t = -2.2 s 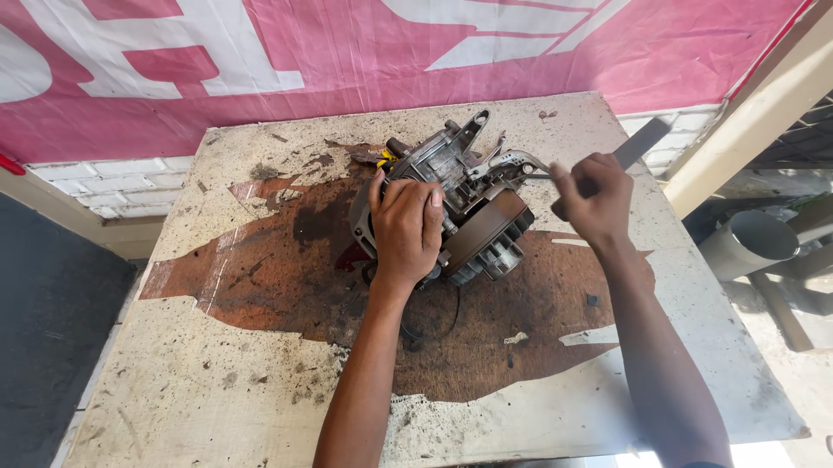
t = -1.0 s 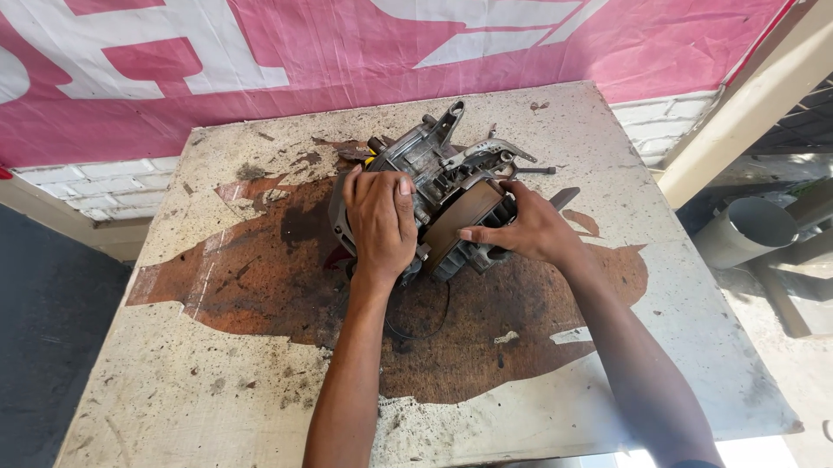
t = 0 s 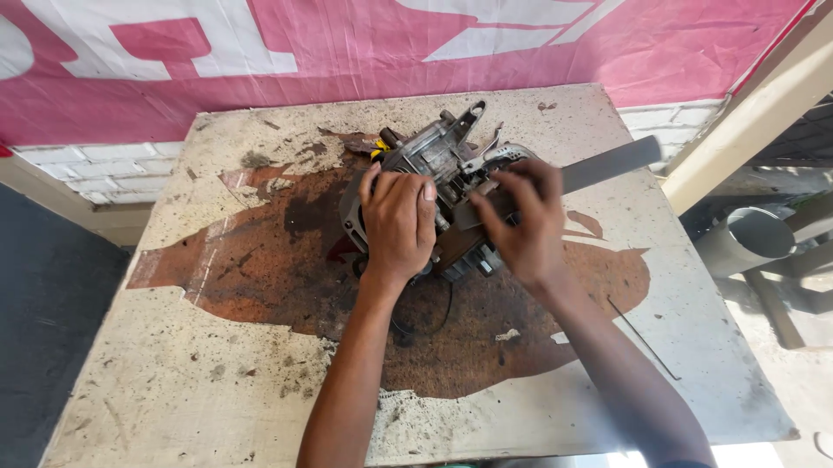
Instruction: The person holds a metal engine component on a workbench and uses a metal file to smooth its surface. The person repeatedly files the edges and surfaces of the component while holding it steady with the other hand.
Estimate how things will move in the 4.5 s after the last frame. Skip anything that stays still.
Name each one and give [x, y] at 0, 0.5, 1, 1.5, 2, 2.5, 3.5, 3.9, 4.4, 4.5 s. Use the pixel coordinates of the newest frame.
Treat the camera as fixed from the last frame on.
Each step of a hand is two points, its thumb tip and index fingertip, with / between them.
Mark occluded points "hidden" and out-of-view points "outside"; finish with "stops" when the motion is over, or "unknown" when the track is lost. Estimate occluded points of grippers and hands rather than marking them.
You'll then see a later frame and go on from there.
flat metal file: [560, 179] [522, 187] [541, 179] [573, 163] [594, 164] [605, 170] [567, 191] [587, 192] [573, 195] [561, 202]
right hand: [471, 194]/[490, 172] [443, 226]/[458, 218] [466, 201]/[480, 200] [505, 175]/[520, 175] [517, 169]/[533, 166] [542, 161]/[555, 170] [504, 196]/[510, 202] [538, 178]/[544, 188] [530, 181]/[537, 187] [513, 186]/[521, 194]

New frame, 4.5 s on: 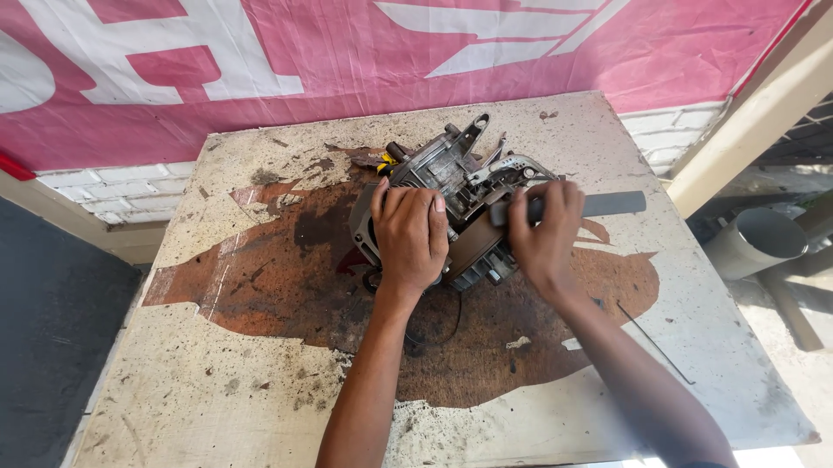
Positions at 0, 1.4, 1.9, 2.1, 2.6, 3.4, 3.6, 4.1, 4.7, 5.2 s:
flat metal file: [568, 207] [541, 200] [570, 216] [561, 227] [543, 230] [599, 191] [588, 191] [581, 215] [586, 214] [585, 221]
right hand: [518, 193]/[527, 200] [473, 210]/[488, 218] [549, 202]/[547, 208] [513, 232]/[519, 236] [494, 240]/[497, 241] [544, 210]/[540, 211] [536, 209]/[532, 204] [538, 220]/[534, 217] [546, 221]/[547, 222] [544, 218]/[540, 214]

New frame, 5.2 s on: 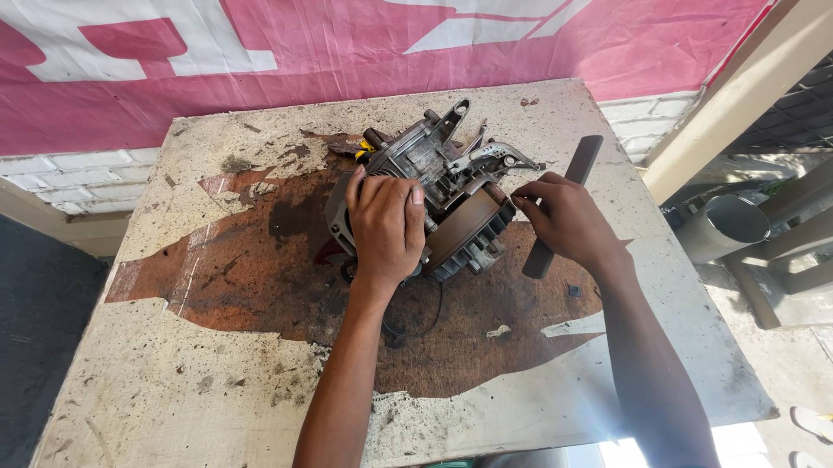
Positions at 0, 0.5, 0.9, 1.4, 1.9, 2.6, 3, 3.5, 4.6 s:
flat metal file: [562, 207] [551, 207] [548, 204] [574, 210] [545, 212] [555, 206] [559, 211] [558, 173] [543, 158]
right hand: [522, 203]/[518, 200] [500, 201]/[507, 206] [504, 204]/[505, 204] [536, 211]/[535, 204] [496, 194]/[504, 200] [513, 204]/[516, 202] [521, 202]/[513, 188] [522, 198]/[496, 193] [507, 196]/[500, 194]

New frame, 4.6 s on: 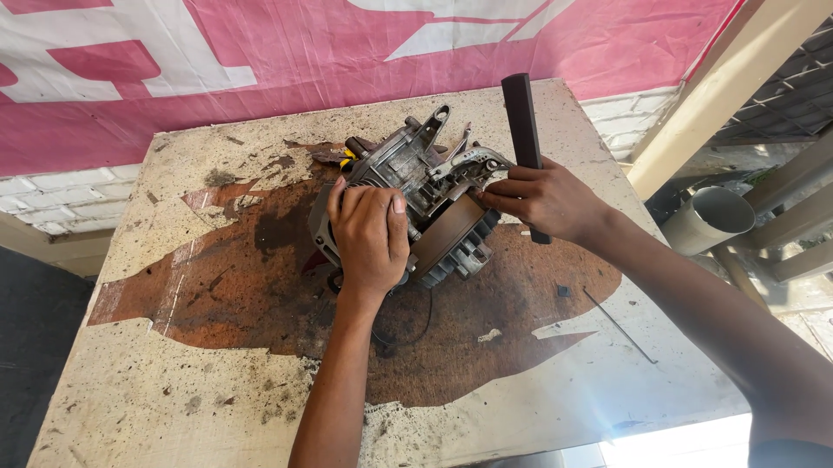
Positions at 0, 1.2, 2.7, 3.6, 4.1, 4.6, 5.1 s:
flat metal file: [527, 159] [531, 174] [530, 168] [595, 215] [536, 188] [526, 192] [524, 183]
right hand: [493, 198]/[486, 197] [495, 196]/[496, 200] [497, 200]/[488, 203] [546, 236]/[556, 220] [491, 195]/[486, 192] [481, 200]/[482, 196] [483, 197]/[484, 193]

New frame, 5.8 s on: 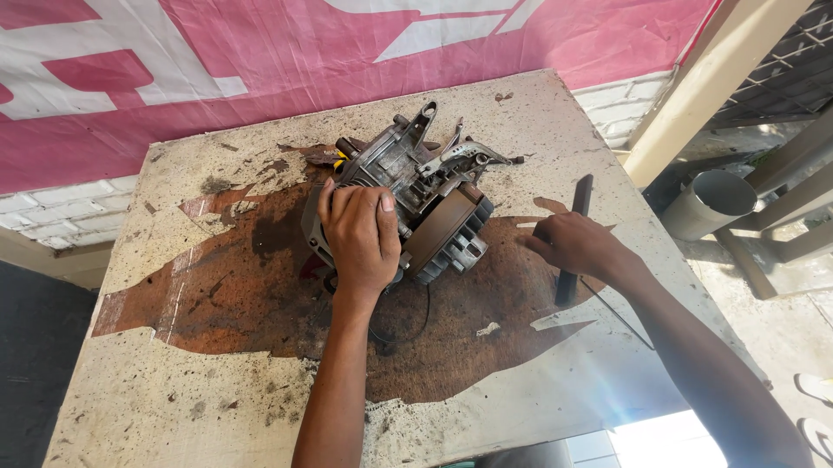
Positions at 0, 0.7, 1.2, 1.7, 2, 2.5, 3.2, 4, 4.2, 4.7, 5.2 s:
flat metal file: [574, 241] [532, 166] [521, 167] [573, 211] [540, 158] [509, 146] [521, 171] [507, 152] [518, 166] [525, 181] [520, 209]
right hand: [529, 245]/[541, 252] [496, 191]/[487, 193] [494, 191]/[492, 201] [529, 224]/[534, 223] [501, 186]/[491, 187] [483, 187]/[478, 188] [491, 194]/[487, 197] [483, 187]/[478, 190] [492, 191]/[479, 196] [495, 194]/[485, 193] [495, 198]/[484, 200]

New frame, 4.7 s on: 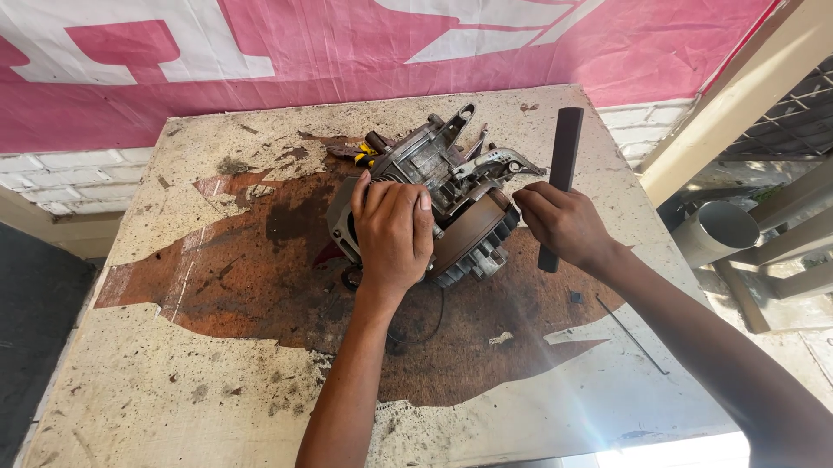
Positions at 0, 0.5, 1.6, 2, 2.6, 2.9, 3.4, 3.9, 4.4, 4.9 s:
flat metal file: [558, 190] [551, 217] [567, 188] [561, 169] [561, 188] [585, 224] [546, 232] [534, 234] [568, 245] [545, 235]
right hand: [526, 201]/[516, 198] [527, 205]/[516, 205] [532, 205]/[513, 198] [525, 193]/[506, 192] [526, 201]/[518, 201] [532, 231]/[549, 223] [516, 193]/[512, 191] [507, 195]/[506, 195] [539, 202]/[527, 198] [517, 192]/[507, 203]

